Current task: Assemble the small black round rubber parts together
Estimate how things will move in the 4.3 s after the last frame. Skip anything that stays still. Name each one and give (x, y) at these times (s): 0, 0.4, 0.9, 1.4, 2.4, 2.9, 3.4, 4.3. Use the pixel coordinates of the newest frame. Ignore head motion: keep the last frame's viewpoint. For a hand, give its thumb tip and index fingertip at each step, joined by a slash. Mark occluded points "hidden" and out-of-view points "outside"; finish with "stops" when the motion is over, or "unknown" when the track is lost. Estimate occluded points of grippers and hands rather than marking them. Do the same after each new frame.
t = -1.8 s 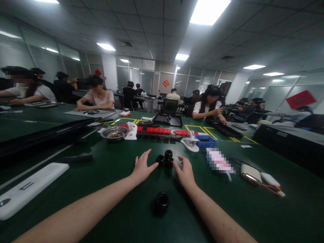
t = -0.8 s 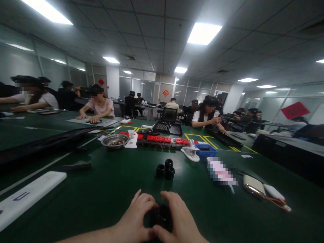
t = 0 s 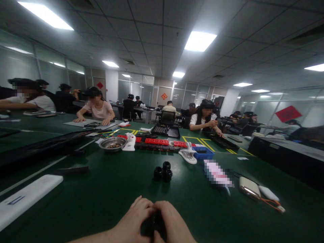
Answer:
left hand: (153, 240)/(160, 218) (154, 239)/(160, 220) (154, 242)/(160, 221) (155, 242)/(160, 220) outside/(161, 222) outside/(161, 220) (158, 237)/(162, 215) outside/(165, 215)
right hand: (160, 232)/(151, 208) (162, 233)/(153, 211) (159, 234)/(152, 209) (161, 233)/(154, 202) (163, 235)/(156, 199) (158, 242)/(150, 207) (161, 232)/(153, 202) (159, 234)/(153, 214)

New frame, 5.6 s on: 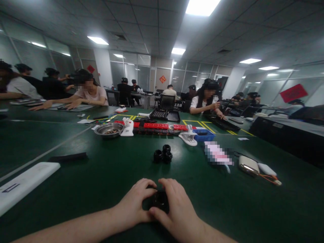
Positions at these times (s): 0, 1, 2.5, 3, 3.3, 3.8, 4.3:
right hand: (158, 208)/(156, 185) (158, 213)/(155, 187) (162, 211)/(156, 182) (159, 214)/(155, 184) (162, 213)/(155, 181) (163, 212)/(156, 178) (161, 214)/(155, 182)

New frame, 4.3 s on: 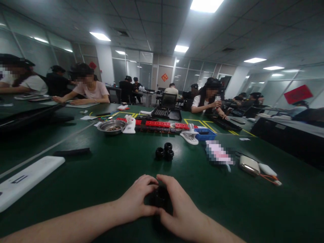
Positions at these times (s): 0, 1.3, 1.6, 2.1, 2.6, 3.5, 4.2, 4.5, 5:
right hand: (163, 209)/(157, 178) (160, 205)/(158, 180) (154, 209)/(158, 177) (158, 208)/(157, 177) (160, 206)/(158, 176) (158, 209)/(156, 178) (165, 209)/(155, 181) (161, 206)/(157, 182) (163, 206)/(158, 181)

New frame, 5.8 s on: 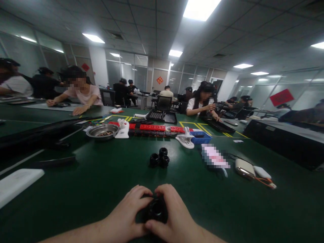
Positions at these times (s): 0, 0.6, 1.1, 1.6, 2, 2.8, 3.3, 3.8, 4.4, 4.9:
right hand: (152, 225)/(153, 197) (158, 223)/(151, 197) (156, 223)/(151, 198) (160, 229)/(148, 202) (157, 227)/(147, 198) (157, 224)/(149, 200) (159, 231)/(146, 201) (154, 230)/(149, 192) (156, 223)/(150, 197) (158, 228)/(147, 197)

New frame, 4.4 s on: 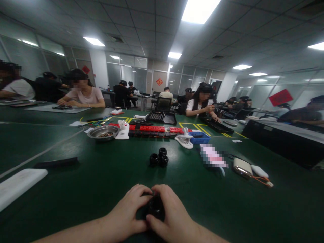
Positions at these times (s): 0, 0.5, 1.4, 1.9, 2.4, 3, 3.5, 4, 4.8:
right hand: (155, 219)/(149, 194) (157, 223)/(147, 194) (157, 225)/(148, 193) (153, 222)/(149, 187) (153, 219)/(151, 183) (156, 226)/(146, 189) (157, 226)/(147, 190) (155, 223)/(148, 190) (157, 223)/(146, 193)

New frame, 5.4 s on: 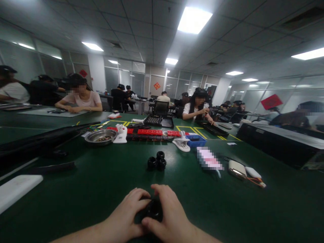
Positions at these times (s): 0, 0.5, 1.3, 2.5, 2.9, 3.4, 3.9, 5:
black round ring nut: (151, 211) (151, 212) (151, 212) (151, 212) (150, 213) (149, 213) (134, 201) (66, 208)
black round threaded fitting: (155, 209) (155, 209) (155, 209) (155, 210) (155, 210) (155, 207) (168, 186) (160, 218)
left hand: (149, 229)/(157, 210) (148, 228)/(155, 211) (150, 230)/(156, 210) (150, 230)/(156, 210) (152, 229)/(156, 209) (149, 228)/(157, 209) (137, 211)/(136, 197) outside/(169, 216)
right hand: (150, 221)/(150, 190) (148, 224)/(148, 194) (150, 223)/(149, 189) (150, 226)/(148, 190) (150, 228)/(148, 192) (155, 222)/(149, 194) (167, 181)/(170, 172) (159, 235)/(160, 193)

